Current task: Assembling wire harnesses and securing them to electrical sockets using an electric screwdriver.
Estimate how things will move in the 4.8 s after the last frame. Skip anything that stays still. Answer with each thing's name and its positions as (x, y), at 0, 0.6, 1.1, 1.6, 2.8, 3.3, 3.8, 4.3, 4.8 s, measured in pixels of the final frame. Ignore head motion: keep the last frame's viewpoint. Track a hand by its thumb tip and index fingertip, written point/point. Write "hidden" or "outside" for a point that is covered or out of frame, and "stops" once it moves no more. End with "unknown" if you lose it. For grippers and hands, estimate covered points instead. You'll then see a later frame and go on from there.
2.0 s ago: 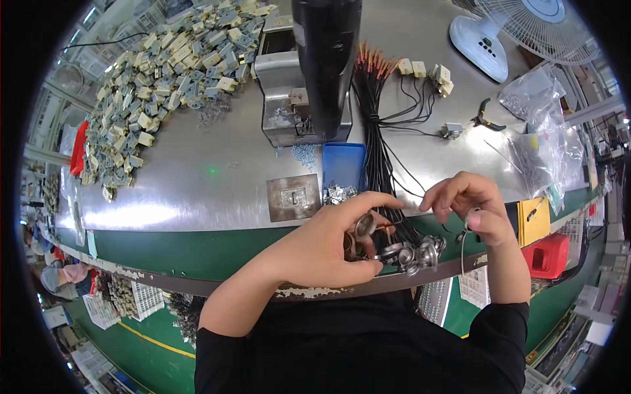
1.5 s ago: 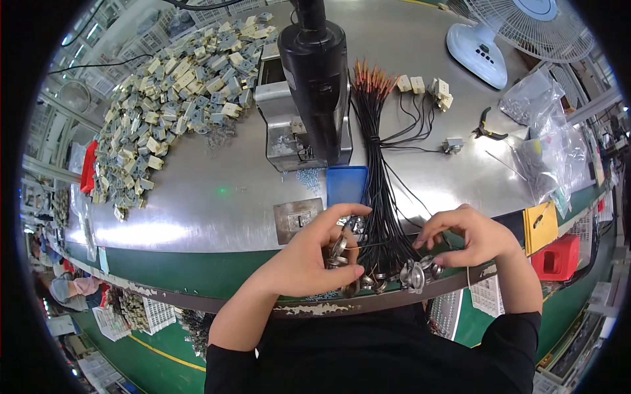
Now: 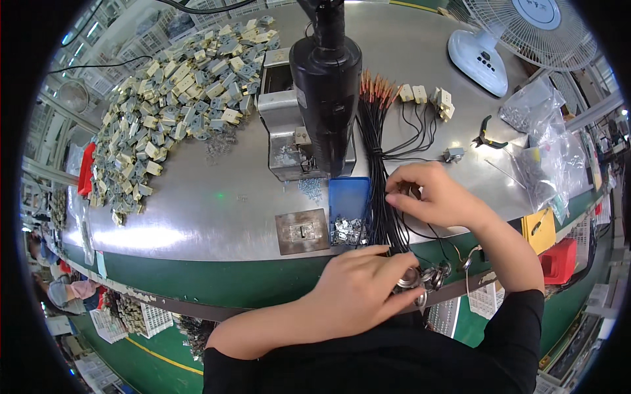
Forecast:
bundle of black wires with metal discs: (383, 192) (375, 198) (384, 200) (376, 179) stops
black wire with metal disc: hidden hidden (409, 200) (401, 230) (300, 218) (291, 256) (275, 229) (278, 227) (293, 251)
left hand: (413, 295)/(411, 257) (403, 312)/(406, 269) (370, 272)/(373, 257) (397, 255)/(395, 244) (310, 234)/(305, 216) (283, 258)/(285, 254) (277, 236)/(279, 217) (277, 231)/(295, 207) (301, 265)/(302, 245)
right hand: (393, 201)/(396, 193) (380, 218)/(390, 201) (402, 213)/(402, 193) (409, 195)/(408, 180) (351, 220)/(337, 201) (319, 255)/(304, 249) (312, 233)/(296, 221) (303, 224)/(292, 218) (295, 252)/(301, 230)

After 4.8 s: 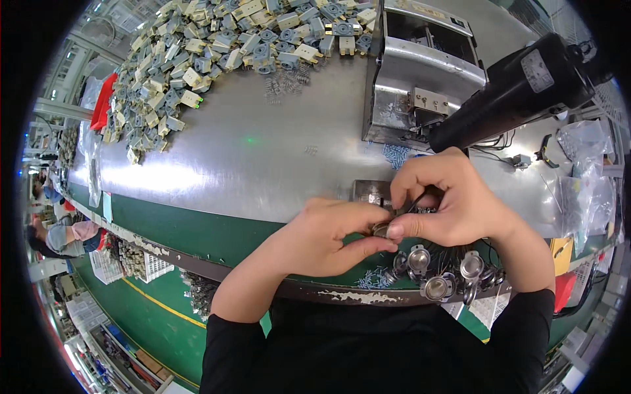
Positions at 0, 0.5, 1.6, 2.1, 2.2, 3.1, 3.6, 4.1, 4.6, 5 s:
black wire with metal disc: (383, 230) (386, 231) (395, 185) (378, 186) (381, 192) (432, 217) (457, 236) (413, 242) (401, 237) (391, 233)
cream and grey socket block: hidden hidden hidden hidden hidden hidden (287, 197) (369, 204) (374, 208) (378, 207)
left hand: (383, 245)/(391, 223) (381, 232)/(397, 226) (396, 196)/(390, 209) (384, 195)/(386, 198) (385, 195)/(390, 206) (179, 159)/(167, 148) (281, 204)/(278, 168) (362, 216)/(375, 187) (377, 221)/(383, 197) (385, 217)/(386, 198)
right hand: (391, 232)/(404, 208) (395, 213)/(385, 193) (429, 191)/(411, 175) (401, 200)/(383, 178) (405, 203)/(387, 182) (445, 200)/(447, 184) (443, 206)/(447, 195) (442, 233)/(445, 207) (438, 215)/(440, 206) (437, 213)/(439, 206)

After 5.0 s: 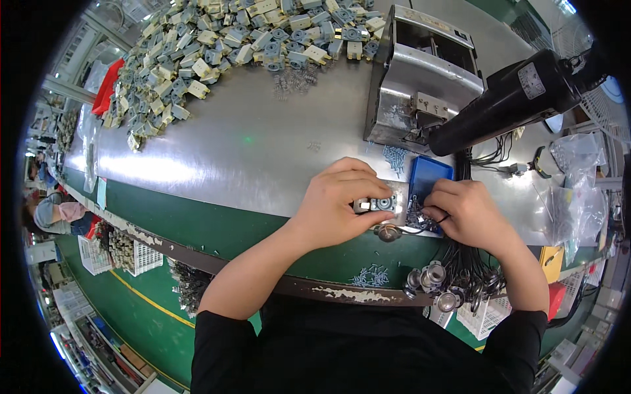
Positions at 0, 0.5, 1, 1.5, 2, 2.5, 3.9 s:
black wire with metal disc: (387, 232) (422, 225) (436, 202) (408, 195) (398, 190) (400, 176) (389, 197)
small metal spring: hidden (313, 148) (345, 158) (388, 181) (372, 176) hidden hidden
left hand: (383, 215)/(385, 196) (303, 154)/(301, 135) (337, 163)/(340, 158) (377, 186)/(383, 181) (362, 175)/(364, 168) (341, 148)/(347, 138) (386, 216)/(392, 184)
right hand: (432, 214)/(434, 207) (443, 207)/(449, 202) (448, 205)/(432, 190) (418, 197)/(406, 180) (397, 207)/(401, 192) (399, 190)/(411, 180) (415, 200)/(412, 193)

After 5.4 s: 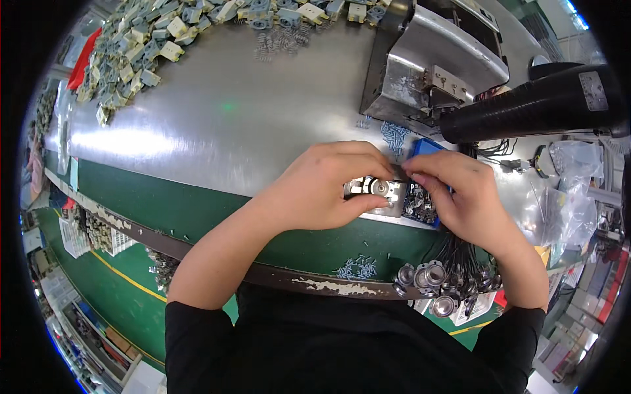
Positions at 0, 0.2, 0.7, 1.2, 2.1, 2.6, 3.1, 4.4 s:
black electric screwdriver: (540, 105) (540, 105) (540, 105) (540, 105) (561, 62) (548, 58) (558, 83) (521, 192)
right hand: (425, 177)/(410, 164) (423, 182)/(410, 174) (406, 184)/(394, 147) (493, 214)/(539, 171) unknown

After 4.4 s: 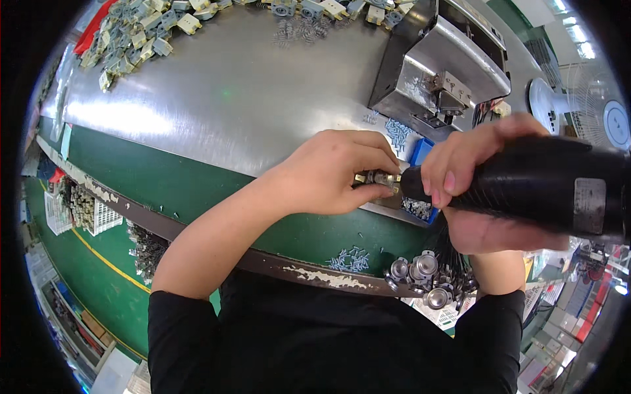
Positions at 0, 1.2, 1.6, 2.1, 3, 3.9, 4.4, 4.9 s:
black electric screwdriver: (523, 185) (554, 86) (552, 98) (518, 132) (508, 173) (529, 130) (510, 83) (510, 83)
black wire with metal disc: (385, 179) (385, 181) (381, 179) (380, 180) (374, 180) (388, 196) (396, 195) (417, 206)
cream and grey socket block: (374, 178) (375, 178) (371, 179) (370, 180) (366, 182) (378, 197) (386, 195) (407, 206)
left hand: (385, 194)/(394, 174) (375, 195)/(390, 173) (378, 195)/(390, 173) (384, 196)/(390, 171) (385, 198)/(385, 171) (381, 211)/(390, 190) (385, 201)/(387, 180) (385, 218)/(372, 174)
right hand: (584, 258)/(500, 80) (615, 129)/(541, 37) unknown

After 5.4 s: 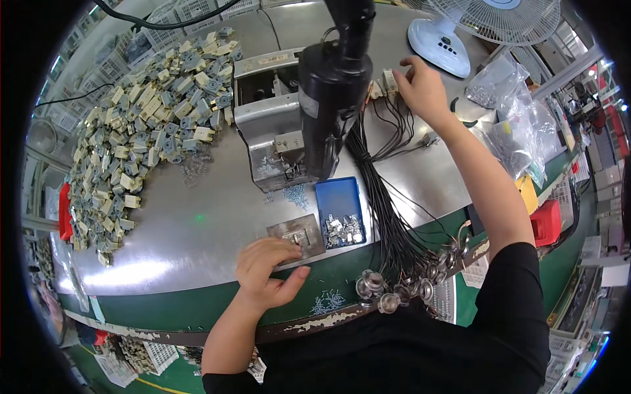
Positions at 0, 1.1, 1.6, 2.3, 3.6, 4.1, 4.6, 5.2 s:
black wire with metal disc: hidden (383, 187) (389, 192) (406, 251) (315, 270) (272, 237) (281, 236) (291, 242)
left hand: (307, 263)/(294, 254) (334, 269)/(324, 266) (395, 258)/(394, 231) (389, 262)/(391, 246) (311, 278)/(316, 262) (260, 230)/(265, 233) (283, 246)/(289, 229) (290, 250)/(295, 228)
right hand: (394, 77)/(402, 75) (385, 188)/(395, 185) (385, 179)/(393, 189) (409, 206)/(415, 197) (362, 215)/(376, 199) (300, 244)/(290, 236) (307, 235)/(295, 230) (300, 243)/(301, 235)

